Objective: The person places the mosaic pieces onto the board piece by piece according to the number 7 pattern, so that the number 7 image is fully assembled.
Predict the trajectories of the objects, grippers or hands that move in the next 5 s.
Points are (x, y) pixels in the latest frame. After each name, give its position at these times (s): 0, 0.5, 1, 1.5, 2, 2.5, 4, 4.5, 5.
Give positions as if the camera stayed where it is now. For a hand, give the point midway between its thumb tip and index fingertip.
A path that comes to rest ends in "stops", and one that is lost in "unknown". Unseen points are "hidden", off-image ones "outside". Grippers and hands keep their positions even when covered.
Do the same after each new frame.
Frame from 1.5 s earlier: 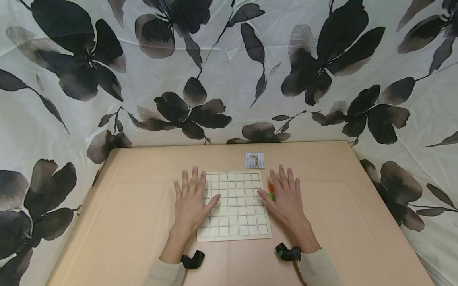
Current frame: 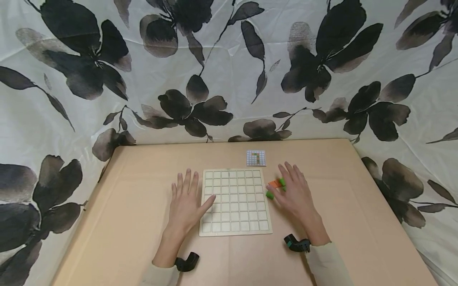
orange square mosaic tile: (273, 185) (273, 185) (273, 185) (273, 185) (271, 186) (271, 185) (267, 180) (257, 176) (245, 174)
left hand: (203, 186) (200, 190) (201, 199) (203, 209) (204, 213) (206, 218) (207, 220) unknown
right hand: (274, 177) (275, 177) (273, 180) (273, 184) (271, 185) (271, 186) (264, 180) (255, 177) (243, 175)

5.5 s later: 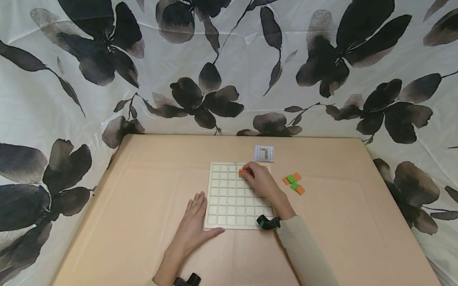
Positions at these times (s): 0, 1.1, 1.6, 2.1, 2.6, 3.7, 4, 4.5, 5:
orange square mosaic tile: (243, 172) (233, 174) (232, 175) (232, 174) (231, 178) stops
right hand: (241, 172) (231, 173) (231, 174) (231, 172) (233, 174) (245, 178) (251, 180) (259, 185) (266, 191)

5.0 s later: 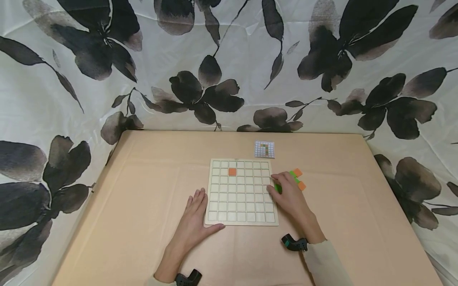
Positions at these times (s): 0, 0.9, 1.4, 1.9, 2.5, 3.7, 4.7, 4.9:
green square mosaic tile: (278, 188) (278, 188) (278, 188) (278, 188) (271, 183) (251, 174) (242, 173) (241, 173)
right hand: (269, 182) (276, 189) (277, 190) (276, 190) (269, 185) (249, 174) (241, 172) (240, 172)

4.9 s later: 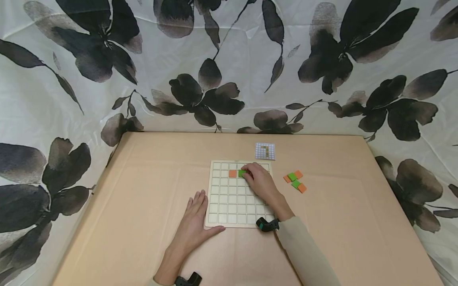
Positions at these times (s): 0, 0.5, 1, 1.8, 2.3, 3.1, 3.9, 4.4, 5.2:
right hand: (241, 173) (240, 174) (240, 173) (245, 173) (251, 173) (267, 172) (285, 169) (293, 169) (299, 173)

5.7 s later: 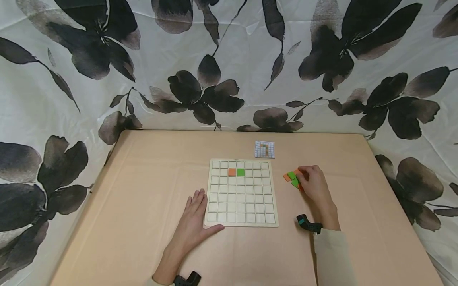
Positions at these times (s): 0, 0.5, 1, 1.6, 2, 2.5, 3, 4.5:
orange square mosaic tile: (298, 172) (298, 172) (298, 172) (300, 169) (297, 167) (291, 165) (280, 163) (253, 176)
right hand: (299, 173) (298, 173) (299, 172) (301, 170) (298, 168) (292, 166) (282, 164) (252, 175)

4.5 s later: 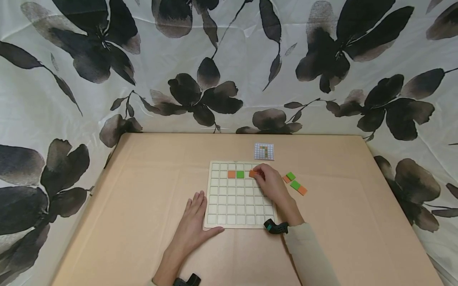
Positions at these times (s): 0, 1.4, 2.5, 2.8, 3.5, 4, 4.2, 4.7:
right hand: (252, 173) (248, 173) (263, 172) (268, 171) (282, 170) (288, 173) stops

